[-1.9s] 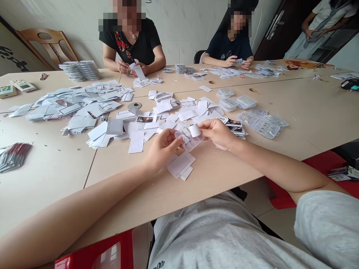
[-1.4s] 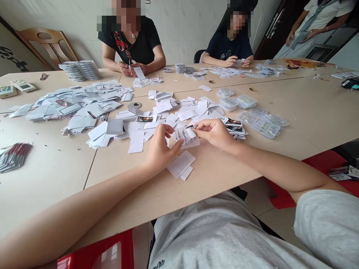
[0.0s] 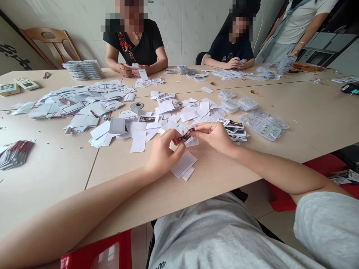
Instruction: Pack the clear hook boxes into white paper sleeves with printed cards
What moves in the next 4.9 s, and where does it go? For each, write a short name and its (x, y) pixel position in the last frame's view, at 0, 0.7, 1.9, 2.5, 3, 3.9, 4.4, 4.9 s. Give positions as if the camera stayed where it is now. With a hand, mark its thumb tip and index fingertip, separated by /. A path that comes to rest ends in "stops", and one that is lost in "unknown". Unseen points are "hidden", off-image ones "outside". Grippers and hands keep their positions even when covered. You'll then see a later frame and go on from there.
left hand: (180, 143)/(181, 144) (181, 139)/(181, 139) (183, 131)/(177, 136) (183, 133)/(176, 139) stops
right hand: (191, 135)/(190, 132) (193, 131)/(193, 133) (193, 129)/(197, 135) (192, 131)/(199, 135) (193, 130)/(201, 135) stops

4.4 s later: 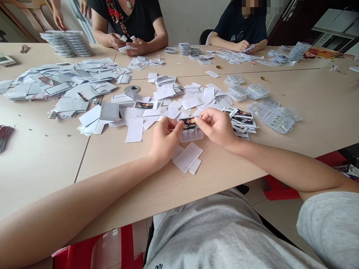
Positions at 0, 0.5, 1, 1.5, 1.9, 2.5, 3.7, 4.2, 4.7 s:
clear plastic box of dark hooks: (191, 131) (191, 131) (191, 131) (191, 131) (191, 131) (190, 131) (199, 129) (201, 134) (201, 134)
black printed label card: (190, 123) (190, 123) (190, 124) (190, 124) (189, 123) (189, 123) (196, 120) (198, 124) (199, 125)
left hand: (185, 122)/(177, 128) (184, 123)/(178, 129) (184, 123)/(177, 129) (184, 123)/(177, 129) (184, 123)/(177, 129) (182, 122)/(176, 128) (194, 127)/(189, 137) (197, 132)/(190, 140) (198, 133)/(189, 140)
right hand: (195, 120)/(204, 127) (196, 120)/(204, 128) (196, 121)/(205, 127) (196, 121)/(205, 127) (196, 121)/(205, 127) (194, 120)/(211, 128) (198, 119)/(215, 119) (204, 116)/(209, 132) (206, 114)/(212, 132)

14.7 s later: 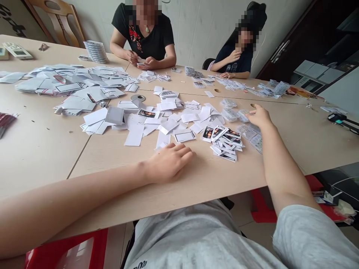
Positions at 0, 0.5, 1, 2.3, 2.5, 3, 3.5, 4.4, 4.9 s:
clear plastic box of gold hooks: (245, 115) (251, 114) (198, 160) stops
printed label card with white backing: hidden hidden hidden (194, 140) (194, 134) (189, 143) (187, 147) (194, 138) (187, 136)
blank white paper slip: hidden hidden hidden (177, 124) (159, 125) hidden hidden hidden hidden
left hand: (183, 164)/(191, 160) (175, 142)/(178, 136) (177, 144)/(185, 140) (174, 125)/(165, 131) (167, 129)/(157, 121) (186, 151)/(184, 147) (181, 142)/(179, 145) (185, 146)/(179, 148) (183, 138)/(170, 137)
right hand: (245, 113)/(255, 104) (245, 110)/(262, 101) (202, 174)/(197, 163) (199, 138)/(202, 141) (200, 131)/(204, 137) (191, 146)/(197, 149) (192, 145)/(197, 148) (199, 130)/(196, 137) (193, 134)/(189, 141)

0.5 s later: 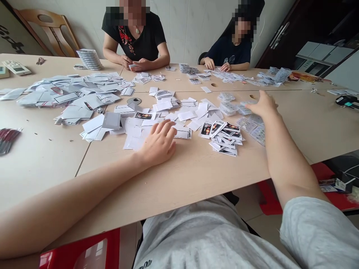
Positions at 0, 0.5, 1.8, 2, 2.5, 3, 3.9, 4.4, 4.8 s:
clear plastic box of gold hooks: (247, 107) (195, 159) stops
printed label card with white backing: hidden hidden (190, 139) (190, 132) (185, 142) (184, 146) (190, 137) (183, 136) (183, 137)
blank white paper slip: hidden hidden (172, 125) (154, 126) hidden hidden hidden hidden hidden
left hand: (173, 142)/(176, 136) (175, 144)/(183, 139) (169, 126)/(161, 133) (163, 129)/(152, 123) (183, 150)/(181, 147) (177, 142)/(176, 145) (182, 146)/(176, 148) (179, 137)/(166, 138) (182, 141)/(174, 137)
right hand: (243, 103)/(260, 92) (201, 172)/(196, 162) (195, 136)/(199, 139) (196, 129)/(200, 135) (186, 145)/(194, 148) (188, 144)/(194, 147) (194, 128)/(192, 135) (188, 133)/(185, 140) (189, 131)/(183, 140)

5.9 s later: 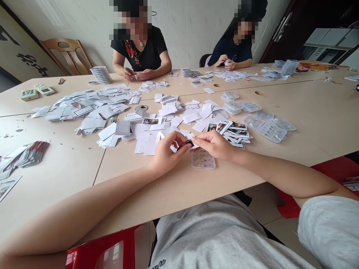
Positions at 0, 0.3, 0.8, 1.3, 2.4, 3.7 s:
printed label card with white backing: (188, 143) (190, 143) (189, 139) (190, 140) (190, 137) (191, 135)
left hand: (190, 145)/(185, 144) (190, 146)/(186, 146) (189, 146)/(187, 144) (187, 148)/(186, 147) (194, 148)/(188, 146) (185, 152)/(182, 153)
right hand: (191, 140)/(199, 151) (193, 137)/(204, 148) (194, 136)/(197, 148) (193, 136)/(194, 148) (193, 137)/(190, 141) (198, 132)/(201, 138)

